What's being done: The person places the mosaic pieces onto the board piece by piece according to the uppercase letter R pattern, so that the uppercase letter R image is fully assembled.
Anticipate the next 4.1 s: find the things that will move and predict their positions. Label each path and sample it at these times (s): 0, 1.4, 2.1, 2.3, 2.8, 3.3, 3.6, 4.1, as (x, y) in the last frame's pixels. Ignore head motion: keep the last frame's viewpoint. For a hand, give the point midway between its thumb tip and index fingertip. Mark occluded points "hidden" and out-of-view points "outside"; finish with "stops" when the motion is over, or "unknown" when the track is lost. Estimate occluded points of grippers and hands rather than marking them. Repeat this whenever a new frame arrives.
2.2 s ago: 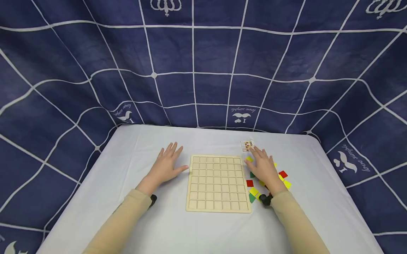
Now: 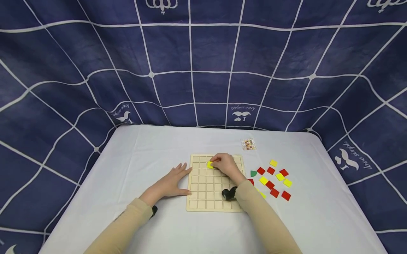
red square tile: (261, 171) (261, 172) (260, 170) (255, 168) (225, 166) (218, 166) stops
right hand: (208, 164) (259, 167) (259, 172) (254, 167) (223, 165) (214, 165) (213, 165) (223, 163)

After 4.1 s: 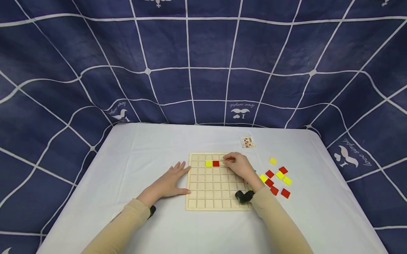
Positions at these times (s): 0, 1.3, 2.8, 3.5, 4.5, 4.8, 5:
yellow square tile: (273, 161) (272, 161) (223, 164) stops
green quarter-circle tile: (255, 171) (255, 171) (255, 171) (255, 171) (253, 172) (252, 167) (244, 162)
right hand: (222, 161) (271, 164) (220, 164) (242, 158) (249, 175) (247, 170) (241, 164)

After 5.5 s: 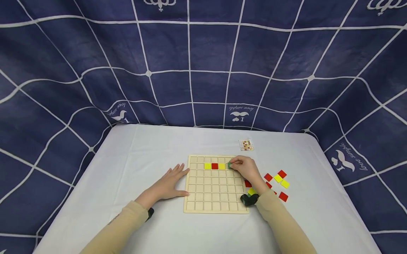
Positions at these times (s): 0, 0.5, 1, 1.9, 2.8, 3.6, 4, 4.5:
red square tile: (248, 183) (248, 183) (248, 183) (249, 183) (231, 171) stops
right hand: (228, 166) (226, 167) (239, 164) (246, 187) (230, 171) (229, 173) (241, 177) (247, 202)

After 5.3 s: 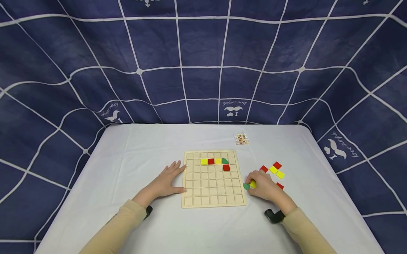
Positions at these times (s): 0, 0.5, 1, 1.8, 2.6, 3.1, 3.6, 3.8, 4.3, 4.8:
green quarter-circle tile: (247, 186) (246, 186) (234, 176) (226, 175) stops
yellow square tile: (253, 185) (253, 185) (253, 185) (253, 185) (253, 185) (253, 185) (253, 185) (253, 185) (245, 180) (225, 171)
right hand: (247, 190) (246, 189) (233, 178) (227, 175) (241, 169) (251, 180) (251, 188) (250, 189) (242, 181) (223, 172)

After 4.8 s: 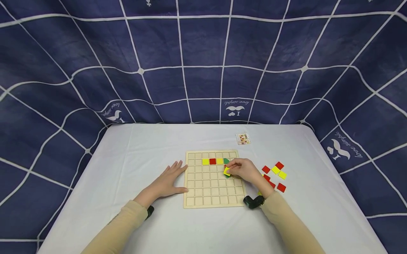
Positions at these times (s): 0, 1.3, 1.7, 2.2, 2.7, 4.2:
red square tile: (266, 169) hidden (265, 170) (266, 168) (262, 165) (214, 176)
right hand: (225, 172) (247, 164) (263, 169) (264, 171) (258, 167) (211, 177)

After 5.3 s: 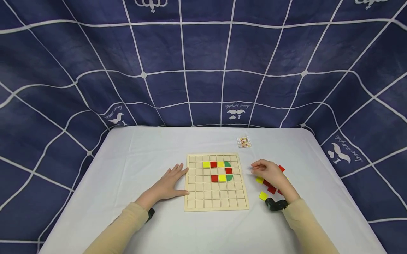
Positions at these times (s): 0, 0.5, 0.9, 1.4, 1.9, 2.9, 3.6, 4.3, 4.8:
yellow square tile: (259, 180) (260, 178) (260, 177) (254, 173) (227, 168) (207, 178) stops
right hand: (251, 171) (257, 181) (258, 182) (253, 175) (223, 171) (204, 179) (235, 165) (277, 166) (279, 169)

